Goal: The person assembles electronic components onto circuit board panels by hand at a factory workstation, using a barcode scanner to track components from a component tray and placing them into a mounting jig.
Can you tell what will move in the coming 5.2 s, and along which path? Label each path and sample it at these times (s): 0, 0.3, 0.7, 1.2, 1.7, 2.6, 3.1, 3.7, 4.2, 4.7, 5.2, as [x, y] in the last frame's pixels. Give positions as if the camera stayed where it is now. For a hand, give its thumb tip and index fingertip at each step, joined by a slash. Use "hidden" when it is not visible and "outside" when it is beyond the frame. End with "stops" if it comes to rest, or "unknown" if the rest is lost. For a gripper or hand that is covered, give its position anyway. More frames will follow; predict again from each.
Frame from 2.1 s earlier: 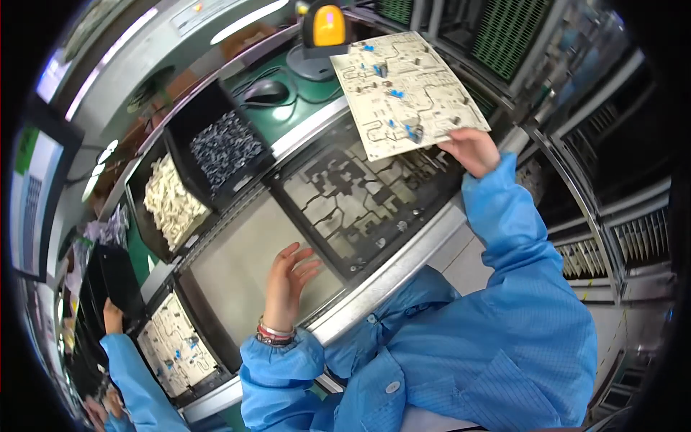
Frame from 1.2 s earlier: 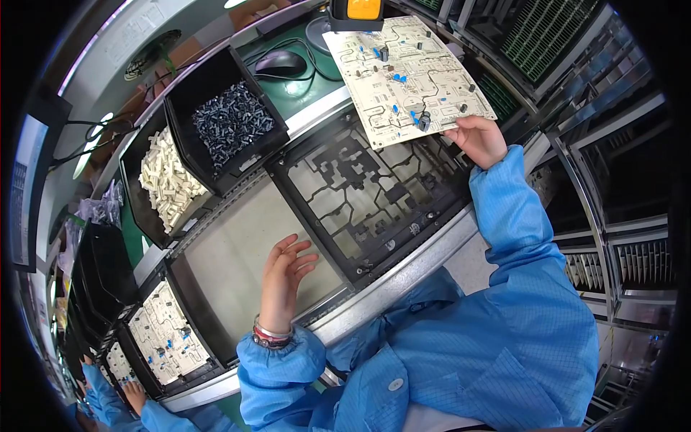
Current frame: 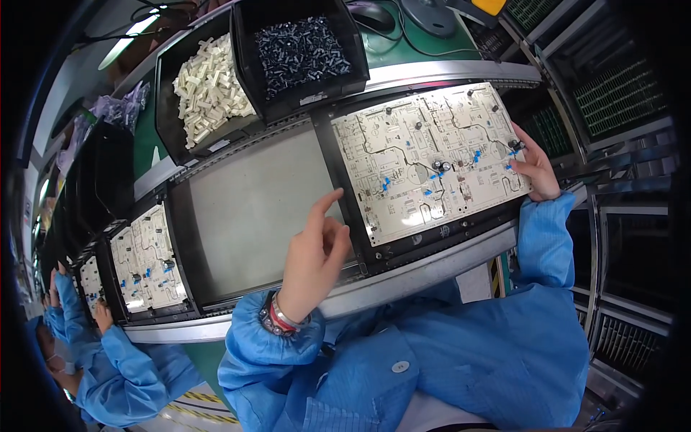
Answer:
cream circuit board panel: [430, 160] [427, 160] [416, 165] [410, 171] [412, 171] [394, 171] [394, 171] [394, 171] [399, 168] [436, 167] [436, 167]
black mounting jig: [426, 173] [426, 173] [426, 173] [426, 173] [426, 173] [426, 173] [426, 173] [394, 176] [398, 176] [430, 178] [430, 178]
left hand: [343, 231]/[335, 194] [357, 240]/[372, 217] [372, 256]/[383, 225] [359, 264]/[374, 228] [352, 247]/[363, 223] [308, 151]/[322, 125] [308, 145]/[315, 117] [304, 209]/[285, 174] [314, 205]/[294, 172] [249, 111]/[252, 98] [225, 104]/[229, 93]
right hand: [509, 166]/[506, 126] [508, 165]/[504, 126] [498, 171]/[494, 134] [460, 228]/[451, 218] [513, 207]/[505, 182] [390, 116]/[373, 102] [398, 109]/[387, 101] [462, 87]/[464, 81] [451, 59]/[448, 52] [340, 66]/[339, 68] [384, 38]/[373, 27]

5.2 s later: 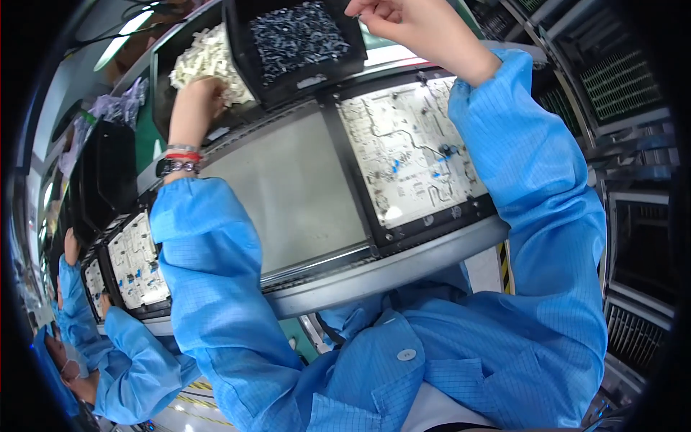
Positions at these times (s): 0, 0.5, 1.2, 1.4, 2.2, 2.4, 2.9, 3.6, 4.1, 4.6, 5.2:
small black component: [357, 16] [415, 177] [412, 184] stops
small white connector: hidden [210, 75] [374, 134] hidden hidden hidden hidden hidden hidden hidden hidden
small black component: hidden hidden hidden hidden hidden hidden hidden [493, 71] [507, 108] [499, 161] [490, 161]
left hand: [219, 99]/[223, 88] [205, 71]/[208, 71] [361, 135]/[371, 117] [402, 141]/[405, 125] [413, 145]/[407, 130] [413, 142]/[410, 124] [411, 149]/[415, 144] [266, 64]/[271, 57] [231, 105]/[237, 95] [219, 117]/[225, 103] [221, 103]/[228, 87]
right hand: [370, 21]/[359, 11] [419, 177]/[411, 173] [417, 185]/[411, 179] [441, 107]/[429, 87] [348, 36]/[345, 33] [345, 45]/[339, 42] [326, 48]/[315, 46] [491, 74]/[479, 69] [502, 114]/[495, 105] [490, 165]/[489, 160] [472, 171]/[471, 167]

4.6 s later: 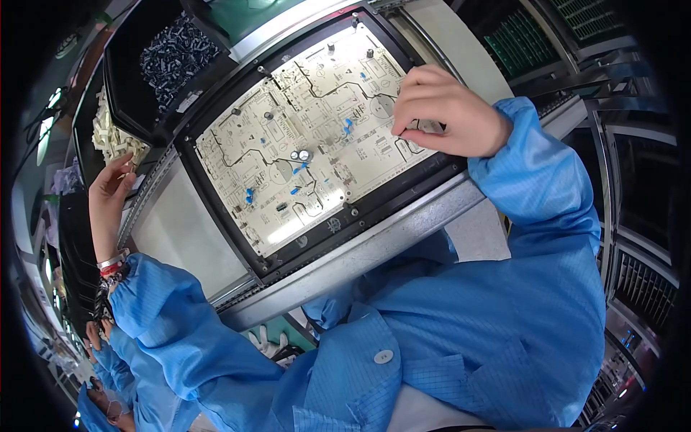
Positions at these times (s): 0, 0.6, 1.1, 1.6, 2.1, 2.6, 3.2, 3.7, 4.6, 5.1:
cream circuit board panel: [308, 138] [308, 138] [308, 138] [308, 138] [308, 138] [308, 138] [308, 138] [278, 155] [276, 148] [276, 148]
black mounting jig: [310, 146] [310, 146] [310, 146] [310, 146] [310, 146] [310, 146] [310, 146] [284, 169] [277, 160] [277, 160]
black mounting jig: hidden hidden hidden hidden hidden hidden hidden [293, 425] [418, 378] [556, 130]
small black component: [397, 136] [383, 140] [372, 143] [372, 143] [372, 143] [372, 143] [372, 143] hidden hidden hidden
small white connector: [132, 165] [112, 181] [376, 76] [361, 78] [351, 81] [345, 83] hidden hidden hidden hidden
left hand: [129, 175]/[130, 159] [103, 190]/[104, 171] [368, 87]/[374, 74] [375, 89]/[369, 64] [365, 88]/[359, 65] [360, 91]/[356, 69] [345, 107]/[350, 99] [190, 365]/[175, 346] [378, 414]/[364, 422] unknown
right hand: [408, 134]/[402, 129] [384, 147]/[381, 143] [438, 14]/[428, 10] [449, 27]/[440, 19] [445, 27]/[441, 22] unknown

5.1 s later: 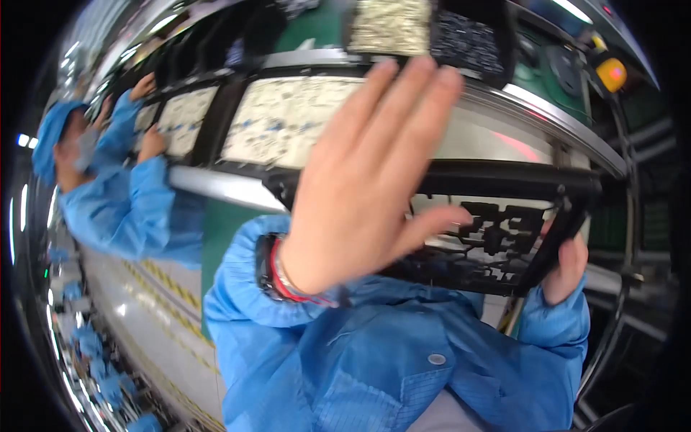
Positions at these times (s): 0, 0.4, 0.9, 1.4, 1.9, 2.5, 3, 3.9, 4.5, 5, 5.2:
black mounting jig: [464, 229] [517, 215] [512, 185] stops
cream circuit board panel: hidden hidden hidden hidden [562, 321] [550, 320] [518, 351] [588, 167] [591, 152] [576, 189] [545, 216]
left hand: [450, 203]/[426, 78] [401, 121]/[418, 122] [450, 133]/[450, 115] [433, 130]/[435, 132] [447, 116]/[432, 102] [421, 118]/[402, 111] [450, 120]/[447, 113] [466, 173]/[471, 161] [463, 172]/[469, 160] [466, 150]/[472, 139] [483, 181]/[492, 147]
right hand: [571, 243]/[545, 226] [607, 224]/[591, 223] [587, 172]/[574, 177] [627, 255]/[619, 243] [543, 325]/[544, 322] [529, 333]/[528, 334] [465, 386]/[474, 376] [603, 228]/[608, 211] [607, 210]/[609, 195] [621, 251]/[617, 228] [614, 222]/[602, 211]

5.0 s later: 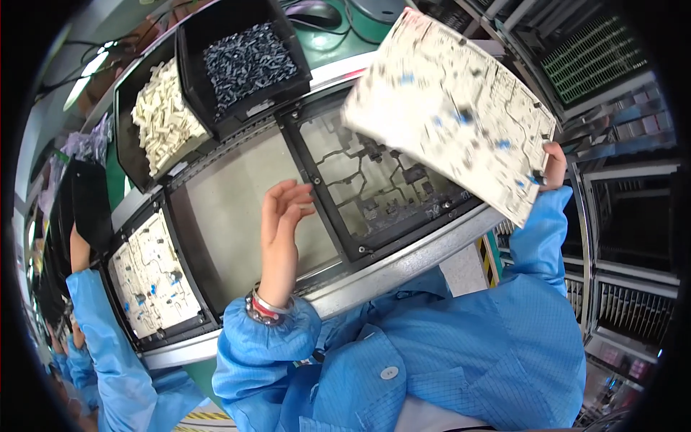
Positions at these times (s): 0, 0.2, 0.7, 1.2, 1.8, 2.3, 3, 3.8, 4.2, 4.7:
cream circuit board panel: [453, 113] [431, 179] [400, 151] [385, 156] stops
left hand: [295, 208]/[296, 184] [330, 230]/[319, 179] [318, 257]/[304, 194] [351, 253]/[349, 221] [337, 251]/[343, 220] [294, 180]/[305, 158] [267, 152]/[282, 125] [271, 155]/[284, 131] [273, 157]/[282, 131] [273, 168]/[282, 140]
right hand: [543, 144]/[524, 122] [517, 120]/[496, 115] [473, 111]/[460, 88] [493, 124]/[477, 103] [437, 201]/[428, 187] [493, 189]/[472, 165] [490, 176]/[478, 162] [385, 77]/[370, 60] [356, 90]/[359, 85] [425, 57]/[421, 54]

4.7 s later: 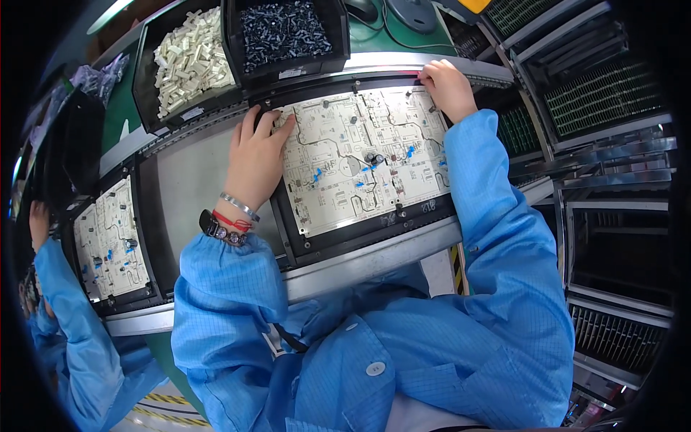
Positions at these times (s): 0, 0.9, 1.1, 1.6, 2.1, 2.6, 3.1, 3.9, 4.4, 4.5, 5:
small black component: hidden hidden hidden hidden [379, 109] [382, 167] [379, 180] stops
small white connector: hidden hidden hidden hidden [216, 77] [298, 116] [327, 148] [331, 147] [326, 130] [334, 131] [385, 148]
left hand: [276, 144]/[291, 120] [286, 147]/[288, 107] [200, 63]/[205, 54] [209, 53]/[214, 39] [213, 72]/[217, 64] [292, 121]/[301, 104] [311, 145]/[324, 132] [327, 146]/[324, 118] [325, 123]/[313, 93] [338, 117]/[325, 91] [382, 136]/[384, 137]
right hand: [428, 80]/[426, 77] [301, 54]/[296, 47] [298, 48]/[290, 44] [331, 25]/[312, 21] [384, 114]/[375, 110] [386, 172]/[375, 164] [386, 186]/[380, 179] [395, 173]/[386, 158] [424, 121]/[417, 109] [426, 94]/[418, 92] [421, 58]/[416, 60]

